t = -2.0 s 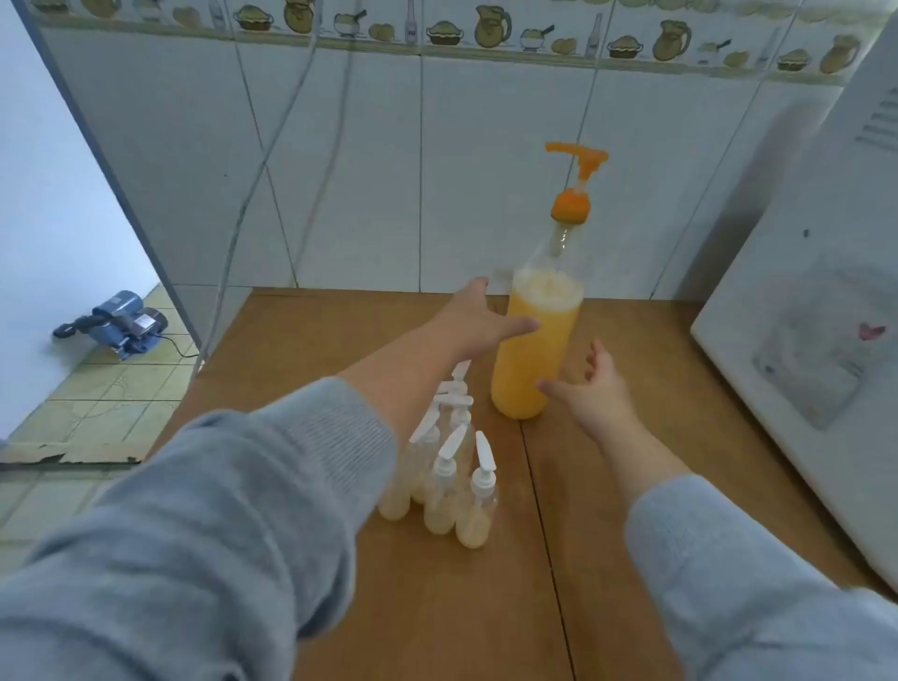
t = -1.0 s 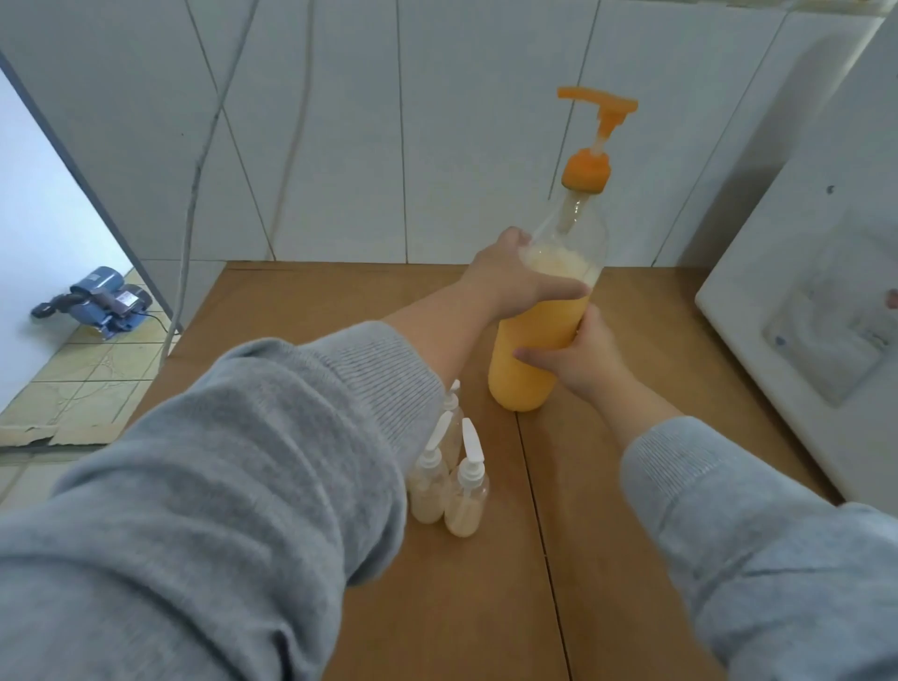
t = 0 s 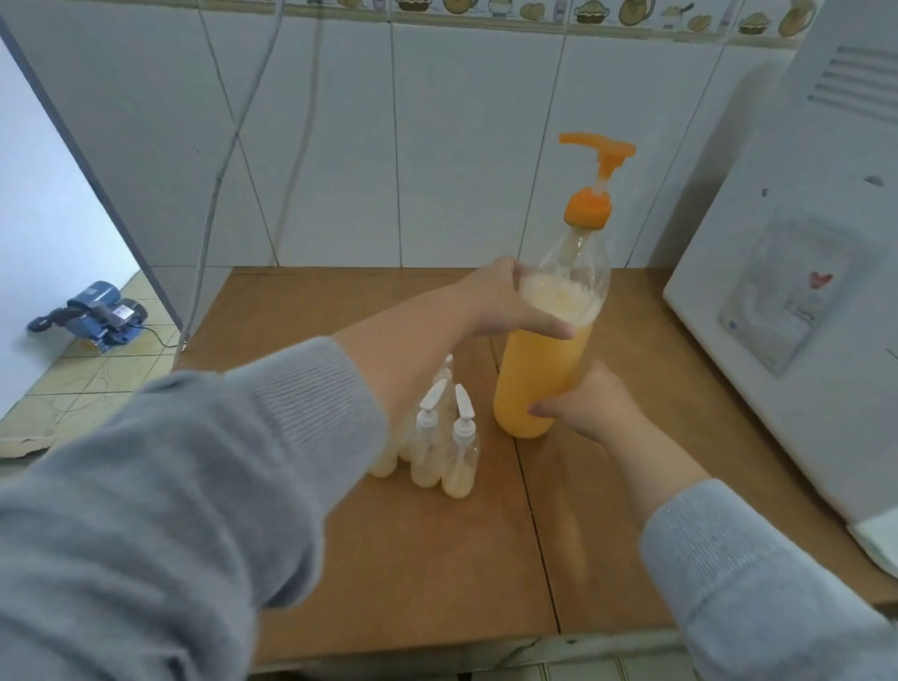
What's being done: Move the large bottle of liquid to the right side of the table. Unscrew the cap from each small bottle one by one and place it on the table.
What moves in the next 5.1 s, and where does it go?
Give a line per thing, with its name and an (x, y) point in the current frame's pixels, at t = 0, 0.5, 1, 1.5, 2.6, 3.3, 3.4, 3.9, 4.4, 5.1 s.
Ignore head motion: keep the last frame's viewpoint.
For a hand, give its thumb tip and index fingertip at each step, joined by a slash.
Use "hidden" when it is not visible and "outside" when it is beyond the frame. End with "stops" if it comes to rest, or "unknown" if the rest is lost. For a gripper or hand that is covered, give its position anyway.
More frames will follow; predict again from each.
small clear bottle: (460, 468) (457, 466) (439, 402) (436, 395) (499, 441) (483, 449) stops
small clear bottle: (427, 456) (427, 456) (427, 456) (427, 456) (427, 456) (427, 456) (427, 456) (440, 460) (441, 455) (441, 442)
white pump cap: (464, 417) (463, 417) (492, 316) (457, 299) (630, 411) (586, 507) (582, 511) (565, 510) (528, 509) (528, 509)
white pump cap: (429, 407) (429, 407) (429, 407) (429, 407) (429, 407) (429, 407) (429, 407) (449, 421) (444, 400) (451, 382)
left hand: (576, 326)/(528, 269) (357, 447)/(353, 416) (477, 430)/(448, 372) (452, 385)/(468, 401) (514, 455)/(500, 427) (441, 473)/(395, 441) (443, 465)/(397, 435) (461, 456)/(433, 446) (467, 458)/(466, 431) (461, 456)/(458, 437)
right hand: (526, 401)/(570, 371) (440, 443)/(457, 416) (454, 320)/(477, 346) (455, 309)/(490, 267) (629, 412)/(685, 372) (587, 528)/(583, 494) (576, 528)/(576, 486) (449, 428)/(465, 413) (431, 421)/(446, 346) (435, 418)/(467, 317)

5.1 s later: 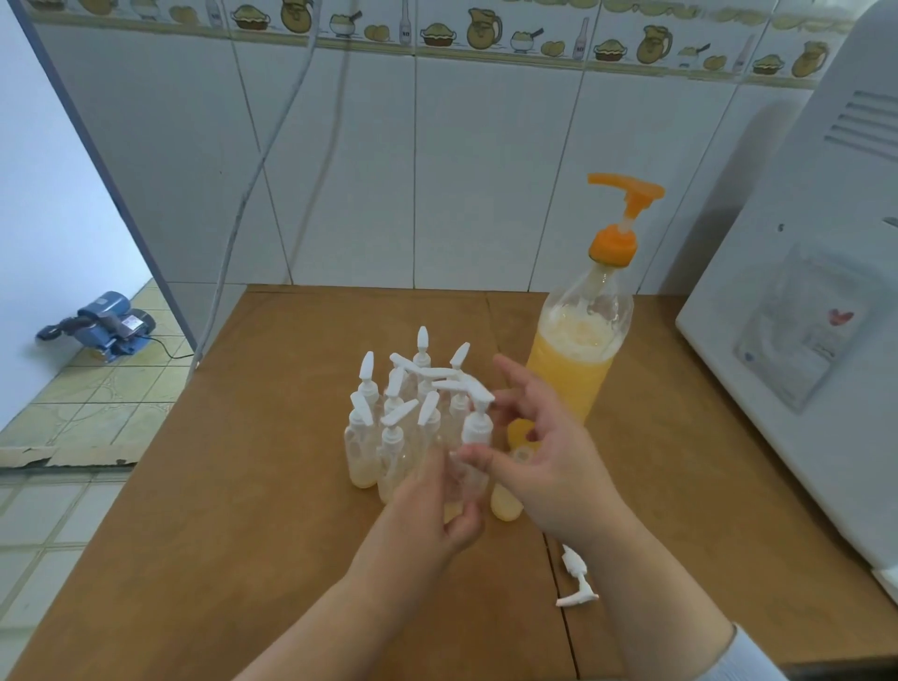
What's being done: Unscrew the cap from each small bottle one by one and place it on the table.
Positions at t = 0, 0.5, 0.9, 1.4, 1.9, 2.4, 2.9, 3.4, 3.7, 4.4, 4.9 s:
small clear bottle: (391, 470) (391, 470) (391, 470) (391, 470) (396, 476) (394, 455) (428, 452) (444, 454) (444, 451) (422, 481) (420, 502)
white pump cap: (477, 418) (651, 381) (656, 502) (586, 544) (595, 561) stops
white pump cap: (394, 425) (394, 425) (394, 425) (394, 425) (397, 441) (418, 418) (447, 402) (475, 406) (471, 404) (663, 391) (596, 520)
left hand: (482, 492)/(480, 472) (489, 497)/(467, 481) (492, 498)/(464, 464) (412, 471)/(373, 438) (414, 469)/(381, 454) (429, 476)/(418, 435) (450, 470)/(456, 436) (471, 472)/(463, 422) (468, 476)/(455, 440) (448, 500)/(427, 480) (424, 537)/(400, 487)
right hand: (460, 454)/(493, 353) (627, 387)/(650, 336) (640, 498)/(661, 497) (578, 538)/(575, 526) (434, 469)/(448, 442) (390, 438)/(407, 433) (449, 421)/(472, 341) (453, 433)/(498, 342) (464, 437)/(511, 348) (648, 386)/(674, 355) (590, 525)/(587, 505)

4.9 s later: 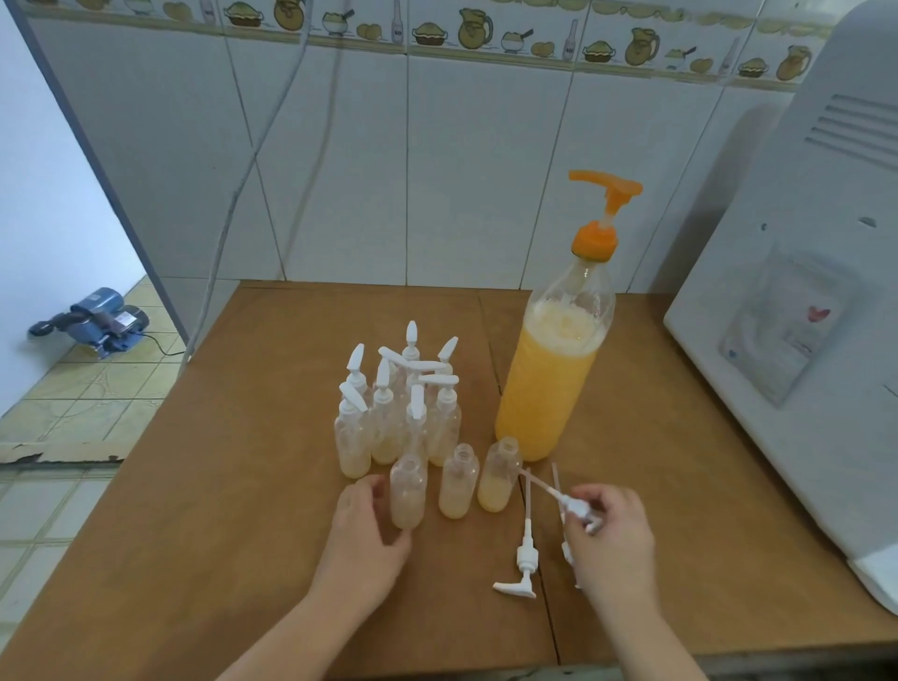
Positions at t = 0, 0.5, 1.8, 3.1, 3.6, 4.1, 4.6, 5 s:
small clear bottle: (352, 445) (350, 439) (387, 415) (349, 479) stops
small clear bottle: (356, 392) (356, 392) (356, 392) (356, 392) (351, 410) (289, 393) (345, 376) (379, 364)
white pump cap: (577, 508) (541, 557) stops
white pump cap: (351, 402) (351, 401) (429, 363) (572, 510) (577, 517) hidden hidden hidden
white pump cap: (355, 369) (355, 369) (355, 369) (355, 369) (355, 370) (277, 337) (406, 313) (449, 303)
left hand: (410, 526)/(387, 477) (374, 451)/(345, 426) (415, 455)/(412, 396) (318, 450)/(311, 416) (365, 427)/(354, 383) (310, 376)/(289, 353) (400, 395)/(394, 330) (427, 380)/(439, 324)
right hand: (572, 515)/(570, 495) (532, 452)/(527, 438) (420, 389)/(476, 318) (561, 522)/(554, 501) (548, 523)/(558, 483) (520, 405)/(516, 386) (385, 318)/(405, 312) (418, 317)/(486, 239)

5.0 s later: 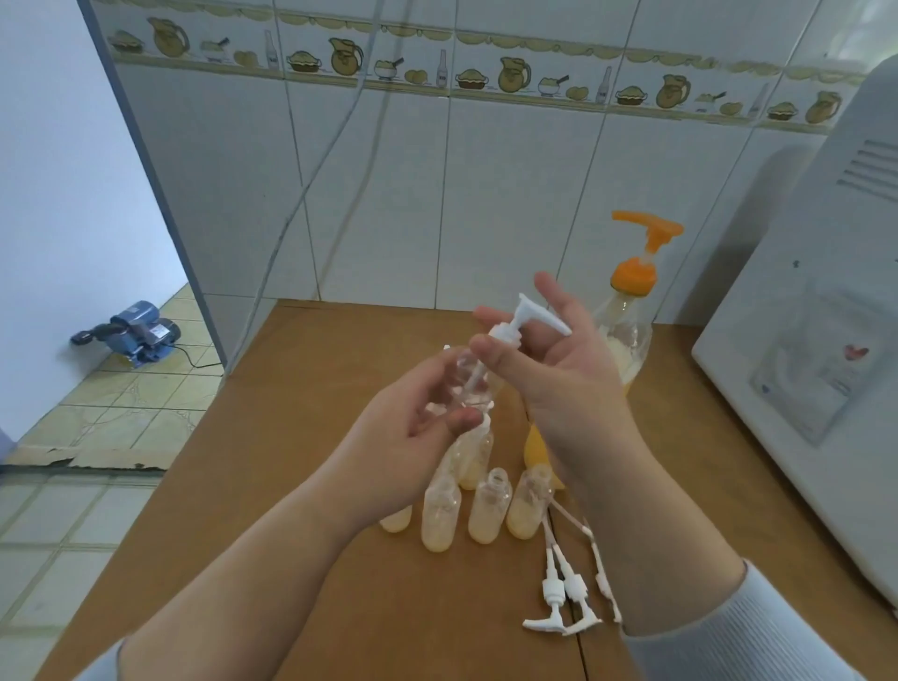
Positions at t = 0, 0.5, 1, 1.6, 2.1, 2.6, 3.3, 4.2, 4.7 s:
small clear bottle: (460, 392) (474, 394) (364, 393) (370, 461) (376, 449) stops
small clear bottle: (419, 451) (419, 451) (419, 451) (419, 451) (419, 451) (420, 448) (411, 439) (461, 421) (473, 432)
white pump cap: (507, 334) (572, 342) (733, 462) (608, 543) (603, 544) (618, 545) (617, 544) (590, 561) (590, 561)
white pump cap: (419, 406) (419, 406) (419, 406) (419, 406) (419, 406) (419, 401) (408, 390) (497, 374) (523, 383)
left hand: (475, 405)/(491, 352) (472, 424)/(481, 362) (368, 397)/(347, 360) (366, 482)/(363, 436) (424, 427)/(402, 404) (427, 441)/(409, 427) (412, 430)/(402, 420) (492, 431)/(488, 415) (503, 445)/(487, 442)
right hand: (474, 346)/(534, 274) (550, 355)/(582, 286) (751, 448)/(763, 449) (592, 550)/(610, 542) (571, 549)/(576, 529) (585, 540)/(589, 523) (577, 529)/(583, 509) (486, 378)/(478, 363) (516, 399)/(539, 326)

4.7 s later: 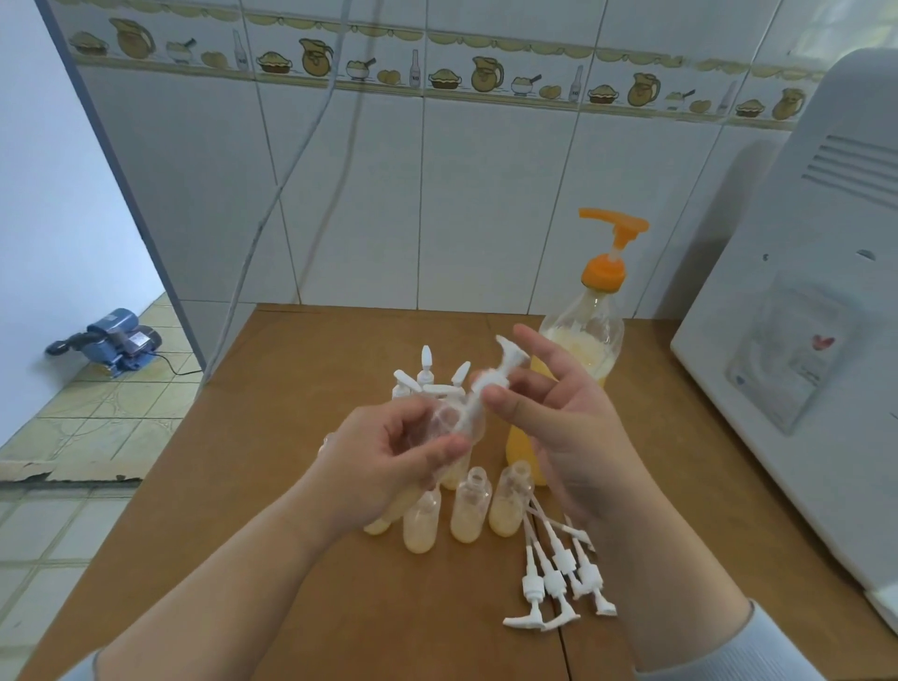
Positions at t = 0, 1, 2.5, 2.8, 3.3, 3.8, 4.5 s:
small clear bottle: (441, 433) (347, 434) (347, 426) stops
small clear bottle: (428, 459) (428, 459) (435, 422) (460, 454) (448, 492) (460, 455) (396, 431)
white pump cap: (491, 382) (596, 535) hidden hidden (580, 543) stops
white pump cap: (431, 429) (431, 429) (411, 341) (500, 398) (489, 409) (552, 398) (632, 516)
left hand: (472, 444)/(459, 442) (352, 435)/(345, 412) (437, 380)/(447, 384) (504, 456)/(495, 415) (495, 445)/(483, 486) (504, 464)/(477, 469) (419, 437)/(402, 418)
right hand: (484, 398)/(510, 325) (586, 538)/(586, 527) (519, 423)/(524, 398) (472, 398)/(483, 402) (480, 410)/(506, 352) (538, 406)/(543, 354) (625, 515)/(636, 510)

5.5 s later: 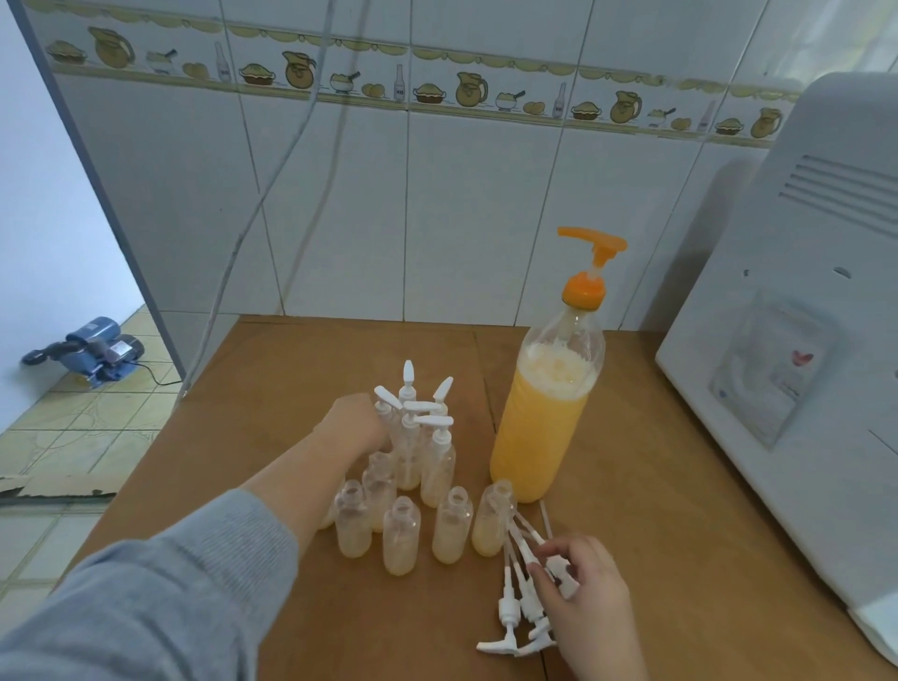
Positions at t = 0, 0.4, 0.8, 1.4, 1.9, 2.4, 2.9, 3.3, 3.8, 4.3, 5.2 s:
small clear bottle: (384, 431) (377, 430) (372, 392) (414, 452) (434, 449) (392, 397) (362, 425) (364, 449) (363, 451) (363, 451) hidden
small clear bottle: (407, 409) (407, 409) (407, 409) (407, 409) (407, 409) (407, 409) (407, 409) (407, 409) (407, 409) (406, 412) (416, 381)
white pump cap: (556, 564) (556, 555) (562, 555) (571, 556) (581, 558) (581, 558) (581, 558) hidden hidden hidden hidden
white pump cap: (386, 402) (373, 395) (328, 343) (447, 379) (477, 391) (552, 374) (612, 533) (571, 581) (561, 571) (560, 563) (554, 565)
white pump cap: (408, 383) (408, 383) (408, 383) (408, 383) (408, 383) (408, 383) (408, 383) (408, 383) (408, 383) (408, 383) (449, 337)
left hand: (386, 444)/(372, 426) (378, 420)/(375, 434) (376, 372)/(365, 365) (423, 423)/(441, 454) (458, 449)/(453, 456) (417, 418)/(410, 375) (367, 415)/(362, 399) (359, 436)/(374, 425) (393, 418)/(392, 389) (394, 432)/(402, 402) (449, 397)/(441, 369)
right hand: (529, 569)/(534, 559) (532, 546)/(537, 535) (481, 422)/(490, 391) (444, 387)/(436, 363) (478, 406)/(485, 364) (564, 354)/(574, 343) (617, 522)/(628, 540) (547, 587)/(553, 580) (528, 588)/(542, 564) (546, 564)/(545, 539) (451, 318)/(457, 336)

